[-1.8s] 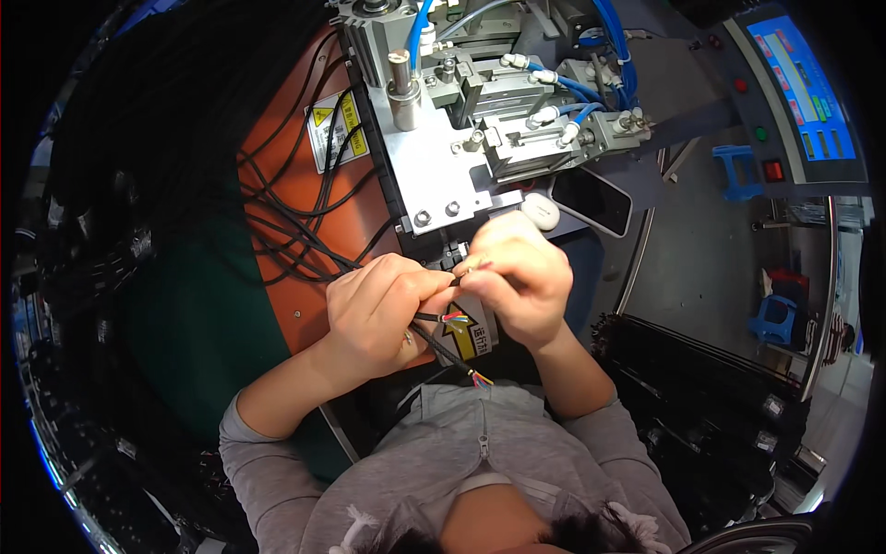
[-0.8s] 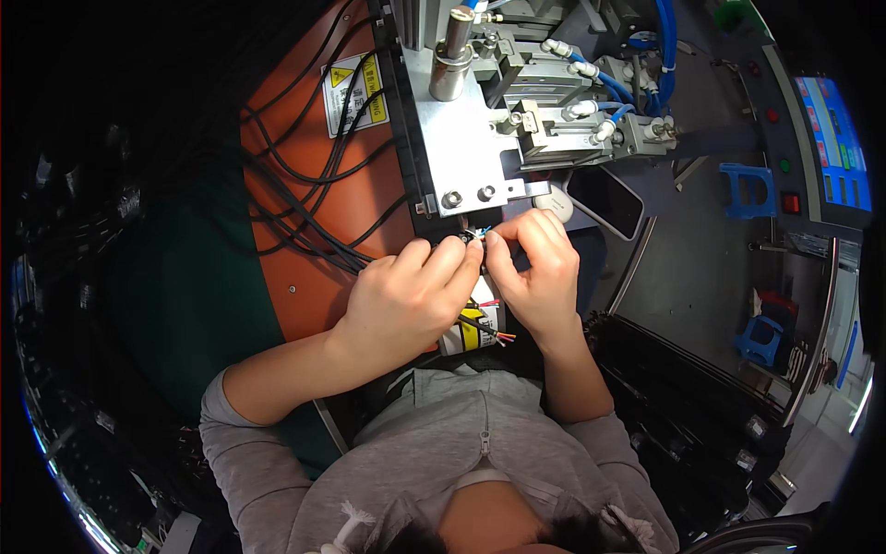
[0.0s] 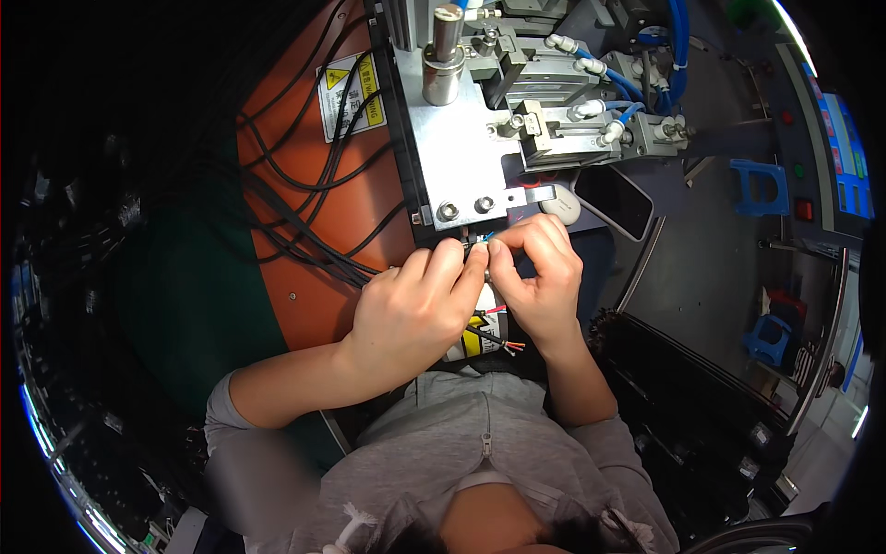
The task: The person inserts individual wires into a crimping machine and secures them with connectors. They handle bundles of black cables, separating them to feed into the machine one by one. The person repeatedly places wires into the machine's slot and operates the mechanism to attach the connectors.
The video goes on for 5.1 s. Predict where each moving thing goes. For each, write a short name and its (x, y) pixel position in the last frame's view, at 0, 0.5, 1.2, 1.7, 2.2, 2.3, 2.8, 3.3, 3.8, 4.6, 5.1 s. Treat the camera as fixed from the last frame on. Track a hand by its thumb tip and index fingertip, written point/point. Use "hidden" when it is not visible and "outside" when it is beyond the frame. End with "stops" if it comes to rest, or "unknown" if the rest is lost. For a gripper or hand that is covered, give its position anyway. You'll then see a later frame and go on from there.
black cable with colored wire ends: (486, 335) (480, 304) (412, 302) (467, 278) (477, 274) (477, 264) (478, 257) (467, 246) (465, 243) hidden hidden
black cable with colored wire ends: hidden hidden hidden hidden (486, 361) (491, 360) (485, 340) (492, 329) (496, 316) (503, 285) (492, 283)
black cable with colored wire ends: (480, 313) hidden hidden hidden (427, 334) (430, 337) hidden hidden hidden hidden (437, 341)
left hand: (450, 275)/(476, 244) (440, 268)/(459, 247) (435, 270)/(431, 257) (465, 334)/(472, 291) (469, 286)/(462, 266) (469, 283)/(464, 264) (442, 284)/(469, 252) (451, 272)/(479, 247) (448, 274)/(470, 245) (474, 301)/(459, 256) (482, 303)/(474, 283)
right hand: (496, 244)/(503, 247) (486, 228)/(489, 230) (454, 331)/(446, 312) (480, 292)/(494, 282) (476, 274)/(490, 260) (476, 265)/(494, 248) (500, 271)/(511, 265) (498, 239)/(505, 239) (496, 234)/(495, 241) (516, 297)/(529, 282) (500, 263)/(525, 246)

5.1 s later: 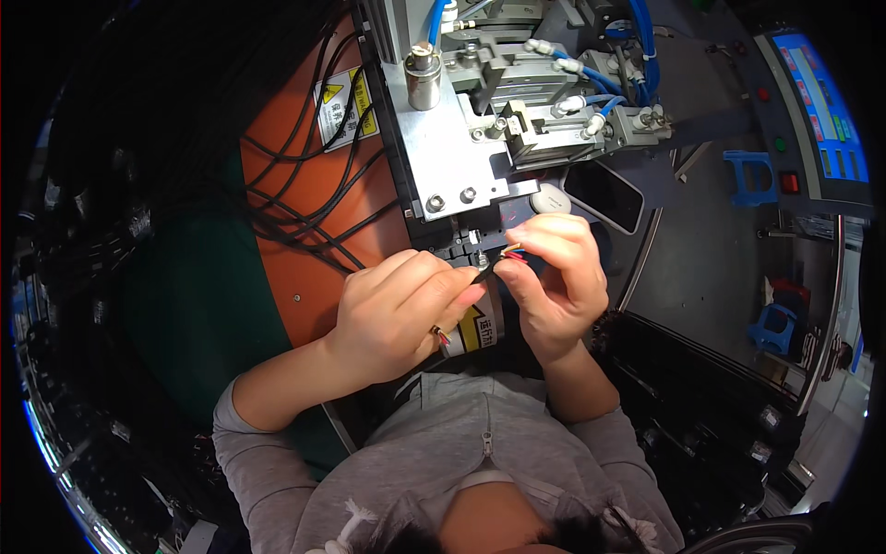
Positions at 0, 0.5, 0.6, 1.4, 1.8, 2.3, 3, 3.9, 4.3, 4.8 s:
black cable with colored wire ends: (485, 273) (474, 271) (475, 265) (465, 256) (461, 245) (461, 240) hidden hidden hidden hidden
black cable with colored wire ends: (435, 331) (435, 335) (439, 323) (447, 327) (450, 329) (448, 309) (434, 285) (464, 268) (462, 261) (477, 256)
left hand: (476, 294)/(467, 274) (463, 291)/(452, 282) (457, 286)/(454, 273) (445, 294)/(474, 253) (439, 278)/(469, 244) (439, 254)/(472, 236) (434, 257)/(419, 247) (455, 273)/(450, 262) (455, 271)/(446, 268) (448, 273)/(473, 254)
right hand: (491, 255)/(513, 236) (485, 255)/(500, 250) (491, 257)/(503, 249) (496, 244)/(494, 235) (491, 238)/(495, 240) (485, 231)/(486, 237) (566, 207)/(585, 188) (463, 262)/(475, 248) (471, 251)/(489, 250) (494, 257)/(501, 252)

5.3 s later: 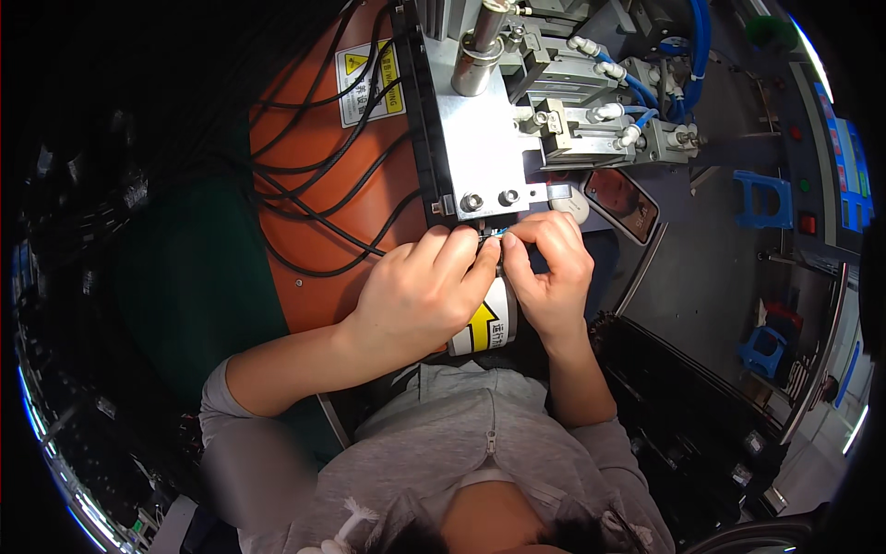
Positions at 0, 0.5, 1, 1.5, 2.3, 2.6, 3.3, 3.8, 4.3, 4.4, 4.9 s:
bundle of black cables with metal connectors: hidden hidden (271, 7) (271, 7) outside outside hidden hidden hidden hidden hidden
left hand: (466, 260)/(499, 238) (469, 257)/(477, 244) (390, 190)/(389, 183) outside outside outside unknown
right hand: (511, 236)/(516, 239) (510, 224)/(508, 229) (521, 301)/(525, 310) (442, 328)/(453, 331) (449, 320)/(453, 329) (450, 317)/(459, 323) (473, 313)/(475, 316) (482, 306)/(484, 310) stops

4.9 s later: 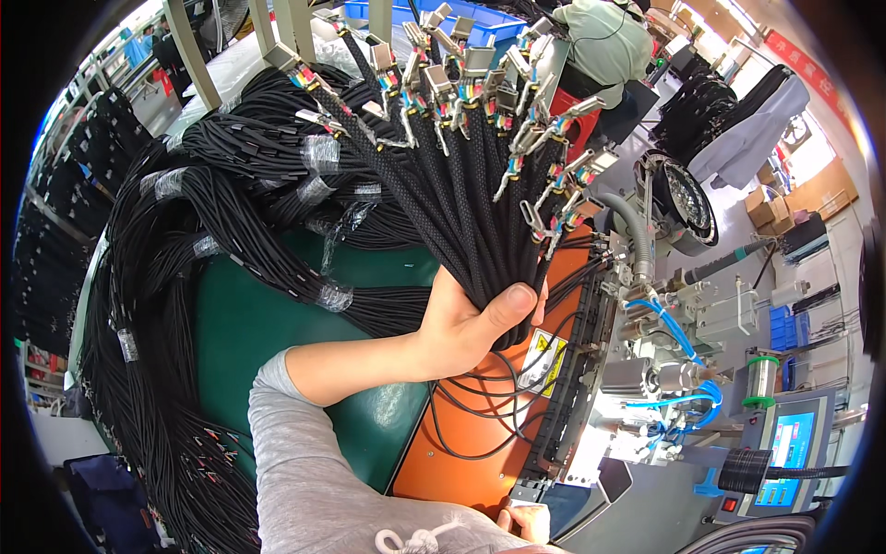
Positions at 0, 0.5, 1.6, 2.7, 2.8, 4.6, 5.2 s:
bundle of black cables with metal connectors: (496, 274) (492, 281) (544, 86) hidden hidden (458, 246) (458, 246)
taped bundle of black cables with stripped ends: hidden hidden hidden outside outside hidden (237, 331)
left hand: (525, 292)/(531, 275) (530, 300)/(536, 288) (611, 104)/(591, 105) (544, 220)/(552, 208) (544, 217)/(551, 205) unknown
right hand: (501, 511)/(503, 512) (500, 512)/(504, 513) (500, 507)/(502, 509) outside outside unknown

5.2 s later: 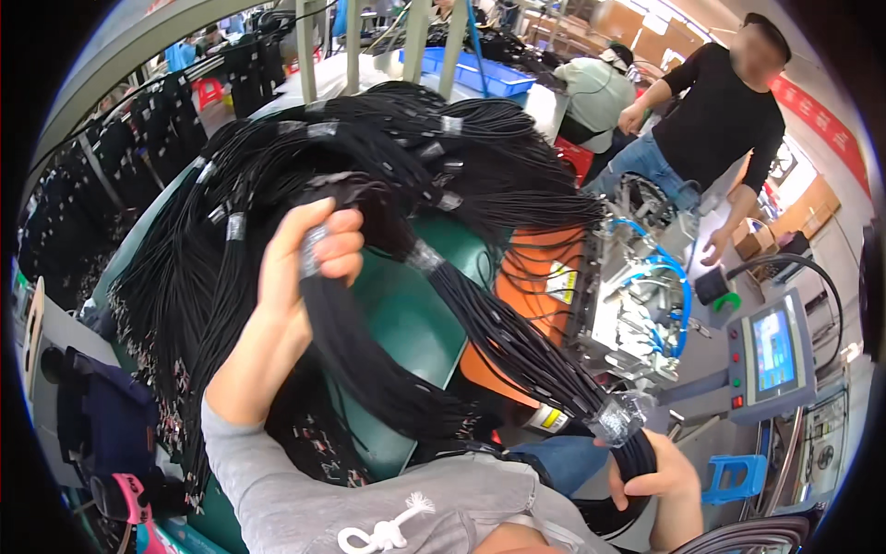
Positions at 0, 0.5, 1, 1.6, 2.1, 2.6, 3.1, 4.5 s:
taped bundle of black cables with stripped ends: (374, 215) (312, 221) (329, 250) (325, 248) (272, 230) (426, 179) (390, 303) (377, 351)
left hand: (319, 191)/(328, 217) (243, 175)/(241, 181) (236, 169)/(222, 193) (220, 183)/(237, 186) (212, 132)/(228, 95) (407, 100)/(378, 86) (264, 220)/(229, 196) (296, 240)/(288, 245)
right hand: (629, 492)/(603, 442) (502, 205)/(503, 182) (629, 403)/(624, 398) (509, 359)/(509, 340) (381, 331)/(381, 323) (461, 274)/(433, 288) (510, 252)/(474, 267) (517, 251)/(485, 268)

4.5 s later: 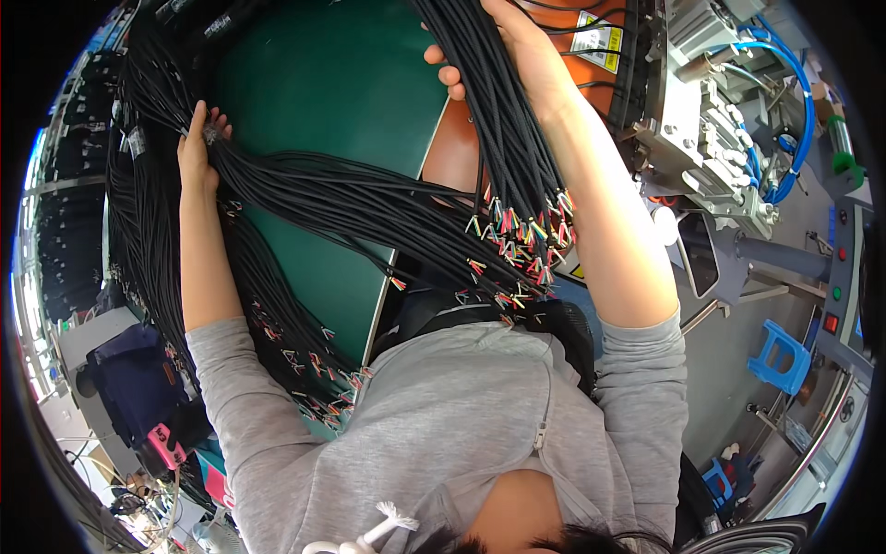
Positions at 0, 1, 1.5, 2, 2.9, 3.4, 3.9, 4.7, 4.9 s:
taped bundle of black cables with stripped ends: (318, 187) (350, 195) (344, 194) (343, 196) (307, 230) (309, 234) (307, 234) (161, 237) (189, 109)
left hand: (205, 104)/(208, 110) (213, 113)/(216, 115) (207, 116)/(214, 117) (200, 120)/(205, 120) (155, 138)/(160, 136) (157, 140)/(163, 136) (140, 138)/(166, 126) unknown
right hand: outside/(435, 23) (449, 0)/(441, 40) (428, 41)/(435, 43) (443, 40)/(451, 35) (489, 51)/(514, 11) (519, 87)/(531, 47) (473, 85)/(507, 33) (305, 177)/(296, 152) (309, 120)/(291, 145)

